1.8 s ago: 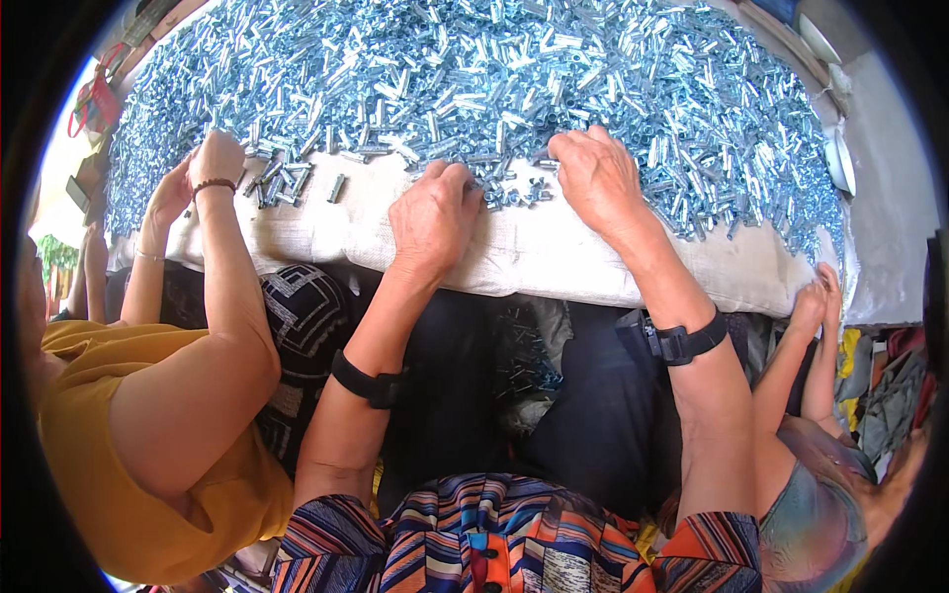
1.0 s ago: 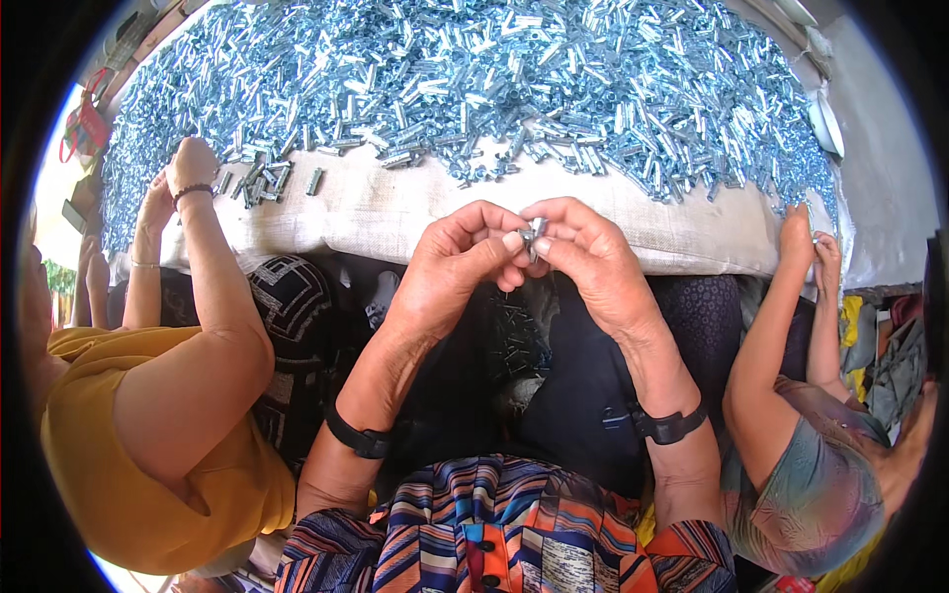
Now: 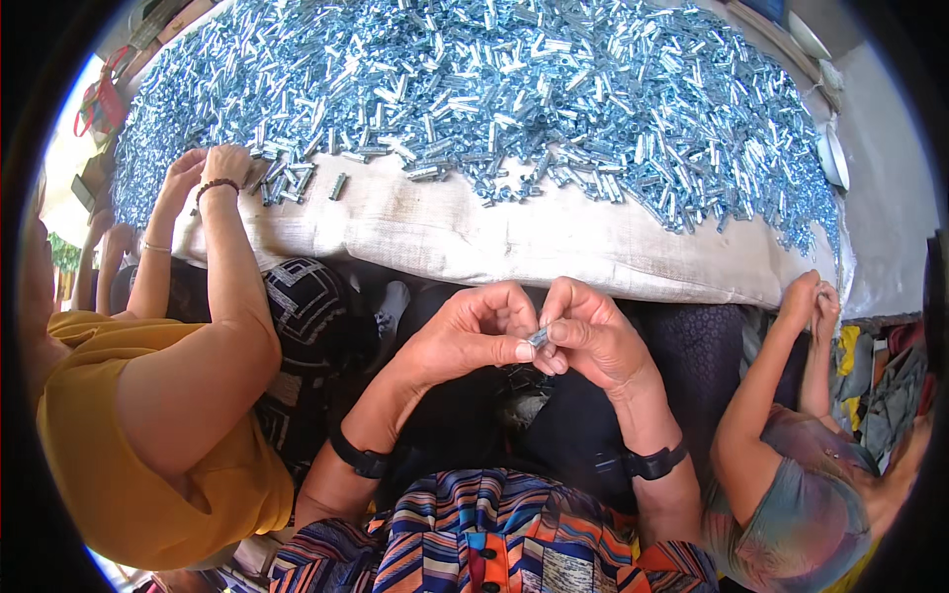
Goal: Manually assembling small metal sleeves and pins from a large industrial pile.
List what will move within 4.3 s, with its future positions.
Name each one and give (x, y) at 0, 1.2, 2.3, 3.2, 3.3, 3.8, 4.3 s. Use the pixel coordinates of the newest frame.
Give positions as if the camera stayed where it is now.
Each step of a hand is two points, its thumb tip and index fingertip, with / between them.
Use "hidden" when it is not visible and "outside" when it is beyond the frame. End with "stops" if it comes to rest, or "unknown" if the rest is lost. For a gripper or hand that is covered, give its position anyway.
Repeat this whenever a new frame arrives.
small metal sleeve: hidden hidden (544, 272) (535, 283) (536, 284) (521, 329) hidden
left hand: (528, 352)/(518, 333) (485, 207)/(481, 198) (531, 273)/(531, 263) (518, 281)/(518, 275) (520, 285)/(517, 278) (502, 303)/(496, 287) (423, 175)/(412, 140)
right hand: (563, 324)/(560, 328) (580, 188)/(583, 182) (563, 271)/(567, 273) (558, 281)/(558, 284) (559, 279)/(556, 285) (541, 319)/(542, 325) (543, 304)/(544, 307)

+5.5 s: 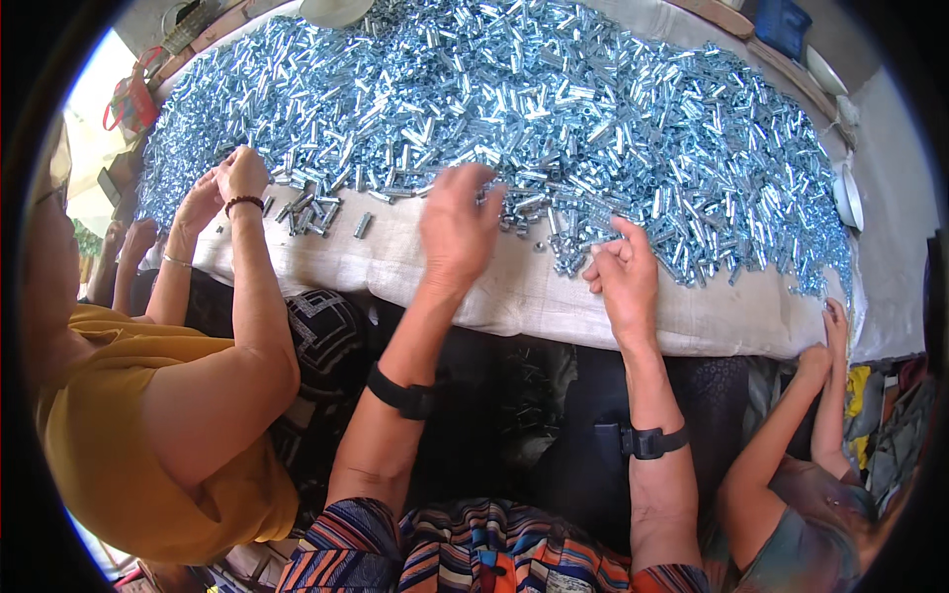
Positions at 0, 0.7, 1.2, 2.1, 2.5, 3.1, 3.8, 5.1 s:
left hand: (500, 190)/(489, 176) (602, 214)/(602, 191) (521, 173)/(493, 145) (624, 235)/(622, 214) (526, 220)/(496, 179) (597, 264)/(590, 208) (534, 225)/(516, 184) (494, 234)/(483, 221)
right hand: (595, 251)/(608, 224) (600, 246)/(604, 229) (605, 248)/(609, 239) (629, 237)/(627, 234) (617, 237)/(617, 236) (617, 244)/(621, 234) (618, 243)/(620, 240) (615, 247)/(619, 242)

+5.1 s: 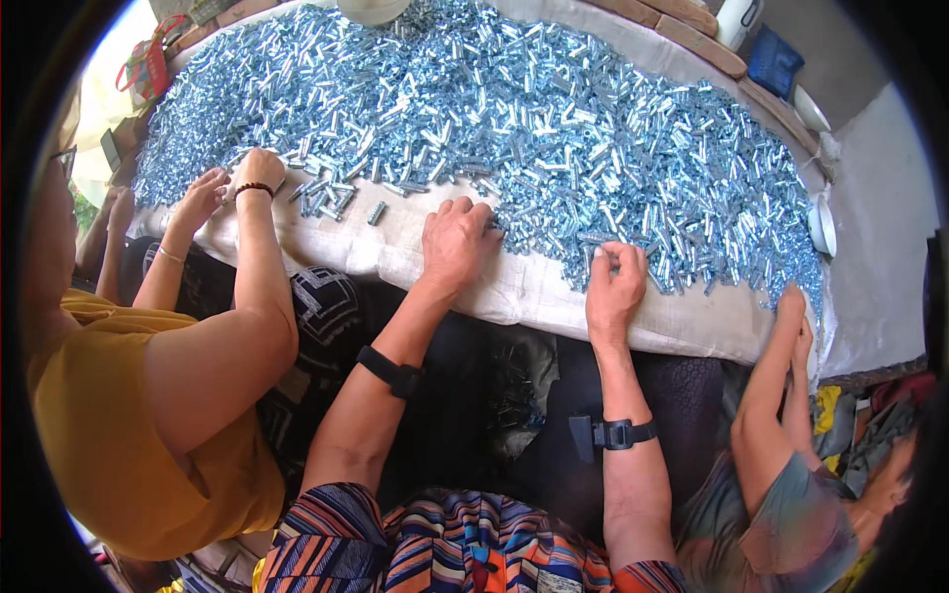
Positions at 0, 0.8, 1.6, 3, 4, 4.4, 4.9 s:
small metal pin: hidden hidden (533, 313) (547, 327) hidden hidden hidden
small metal sleeve: hidden hidden hidden hidden hidden (593, 253) (549, 304)
left hand: (493, 236)/(484, 223) (474, 237)/(473, 227) (526, 313)/(541, 304) (539, 327)/(544, 321) (483, 268)/(477, 256) (496, 249)/(489, 238) (533, 294)/(531, 288)
right hand: (602, 254)/(606, 250) (499, 193)/(500, 192) (568, 325)/(563, 320) (572, 337)/(572, 334) (573, 263)/(584, 252) (596, 259)/(596, 258) (570, 314)/(568, 305)

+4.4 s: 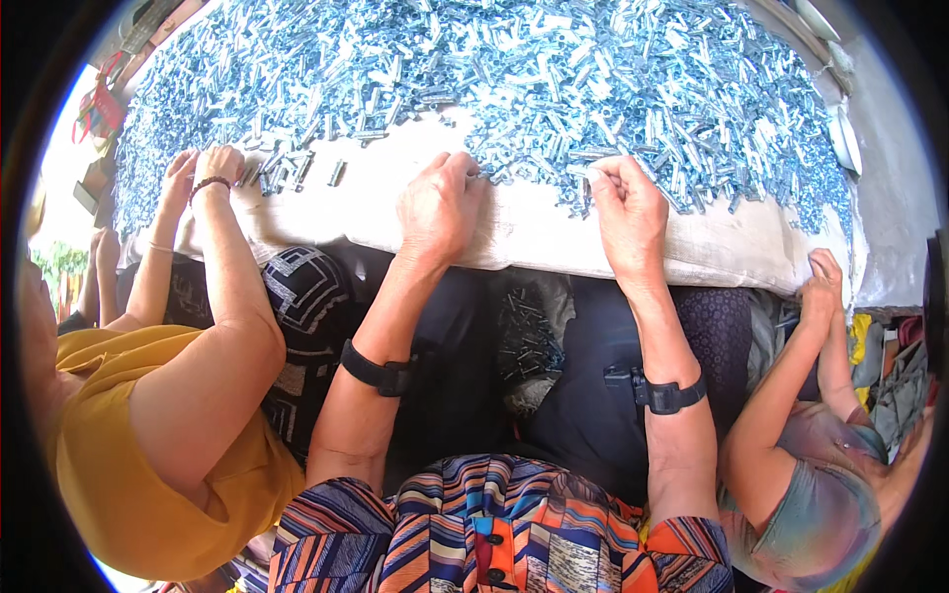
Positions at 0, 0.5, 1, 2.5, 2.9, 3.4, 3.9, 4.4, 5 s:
small metal sleeve: (590, 173) (541, 242) (570, 257) hidden hidden hidden hidden hidden hidden
small metal pin: hidden (521, 231) (544, 253) hidden hidden hidden hidden hidden hidden
small metal sleeve: hidden hidden hidden hidden (583, 198) (561, 262) (580, 264) (569, 273) (567, 275)
left hand: (478, 185)/(468, 173) (518, 233)/(515, 226) (537, 253)/(539, 246) (492, 188)/(475, 179) (474, 186)/(467, 182) (534, 257)/(544, 250) (550, 269)/(555, 263) (545, 285)/(544, 277) (540, 286)/(543, 280)
right hand: (595, 180)/(595, 179) (567, 251)/(564, 240) (596, 241)/(593, 251) (574, 185)/(590, 183) (582, 201)/(591, 200) (576, 268)/(569, 260) (609, 256)/(608, 260) (602, 263)/(598, 276) (601, 271)/(594, 281)

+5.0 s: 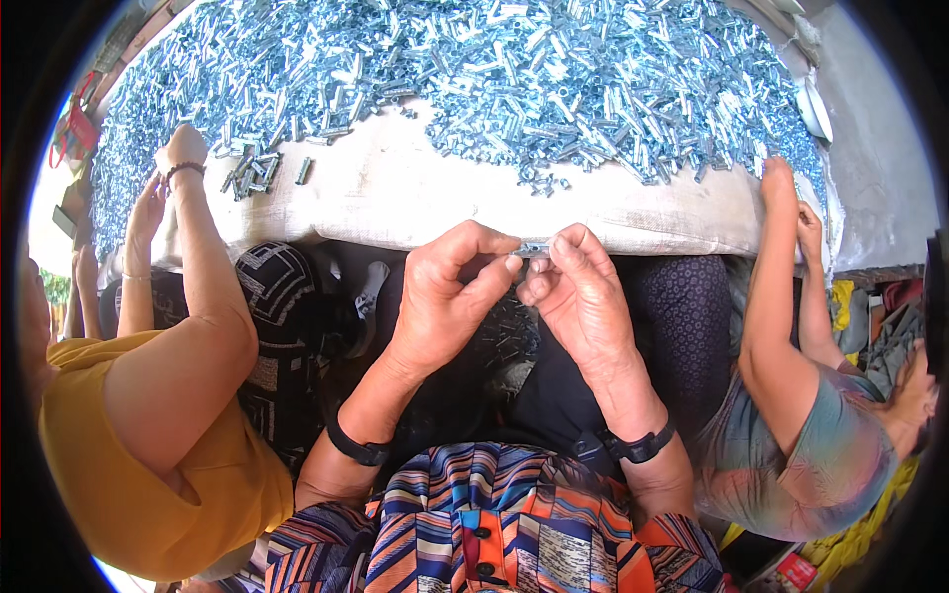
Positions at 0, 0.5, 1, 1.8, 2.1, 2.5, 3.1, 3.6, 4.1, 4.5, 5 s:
small metal sleeve: (534, 248) (537, 255) (532, 323) hidden hidden hidden hidden hidden hidden hidden hidden
small metal sleeve: hidden hidden hidden hidden hidden (532, 191) (511, 235) hidden hidden hidden hidden
small metal pin: hidden hidden hidden hidden hidden (481, 197) (494, 236) hidden hidden hidden hidden
small metal sleeve: hidden hidden hidden hidden hidden hidden hidden hidden hidden (530, 176) (518, 211)
small metal pin: hidden hidden hidden hidden hidden hidden hidden hidden hidden (472, 167) (498, 211)
left hand: (507, 260)/(510, 255) (506, 262)/(507, 262) (529, 352)/(519, 326) (452, 170)/(450, 157) (454, 164)/(448, 157) (473, 200)/(470, 195) (495, 247)/(491, 234) (466, 255)/(461, 240) (481, 166)/(465, 159) (467, 168)/(469, 166) (485, 210)/(500, 197)
right hand: (567, 241)/(562, 252) (564, 250)/(563, 260) (556, 298)/(551, 304) (553, 142)/(554, 134) (545, 134)/(541, 116) (549, 178)/(548, 180) (545, 224)/(540, 228) (529, 247)/(529, 255) (503, 147)/(502, 141) (543, 162)/(544, 159) (545, 207)/(543, 204)

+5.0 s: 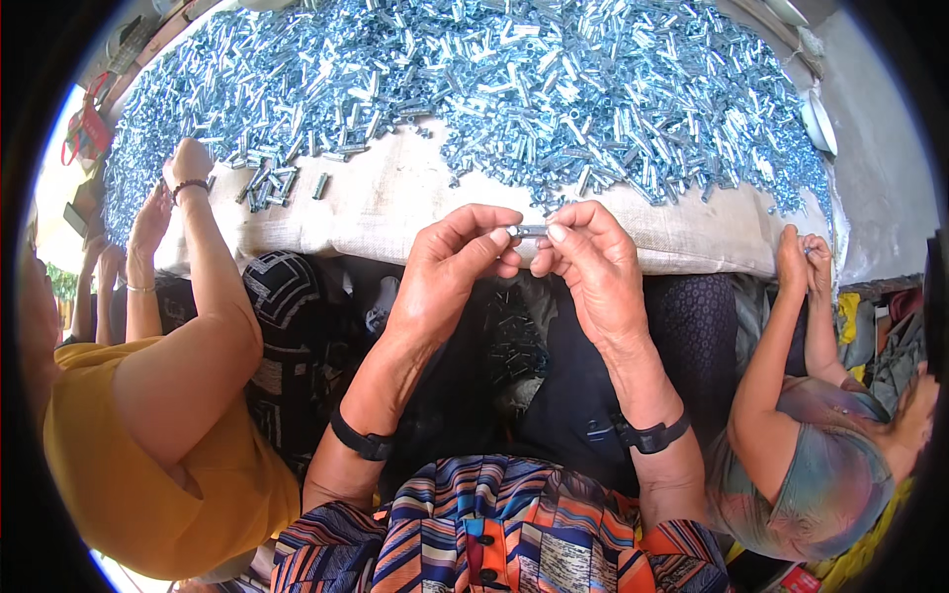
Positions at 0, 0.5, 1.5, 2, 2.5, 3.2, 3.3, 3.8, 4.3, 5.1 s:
small metal sleeve: (532, 231) (529, 257) hidden hidden hidden hidden hidden hidden hidden hidden
small metal sleeve: hidden hidden hidden (571, 196) (528, 237) hidden hidden hidden hidden hidden
small metal sleeve: hidden hidden hidden hidden hidden hidden hidden hidden (568, 189) (528, 230)
left hand: (500, 230)/(514, 217) (508, 251)/(503, 248) (450, 192)/(439, 181) (457, 193)/(458, 193) (498, 232)/(501, 229) (487, 283)/(485, 273) (463, 251)/(459, 245) (462, 179)/(443, 176) (443, 183)/(439, 177) (502, 231)/(504, 227)
right hand: (559, 228)/(556, 225) (557, 251)/(553, 254) (580, 150)/(576, 147) (587, 193)/(580, 187) (556, 235)/(552, 226) (557, 242)/(556, 238) (567, 200)/(568, 194) (569, 164)/(573, 160) (572, 174)/(568, 172) (558, 219)/(557, 224)

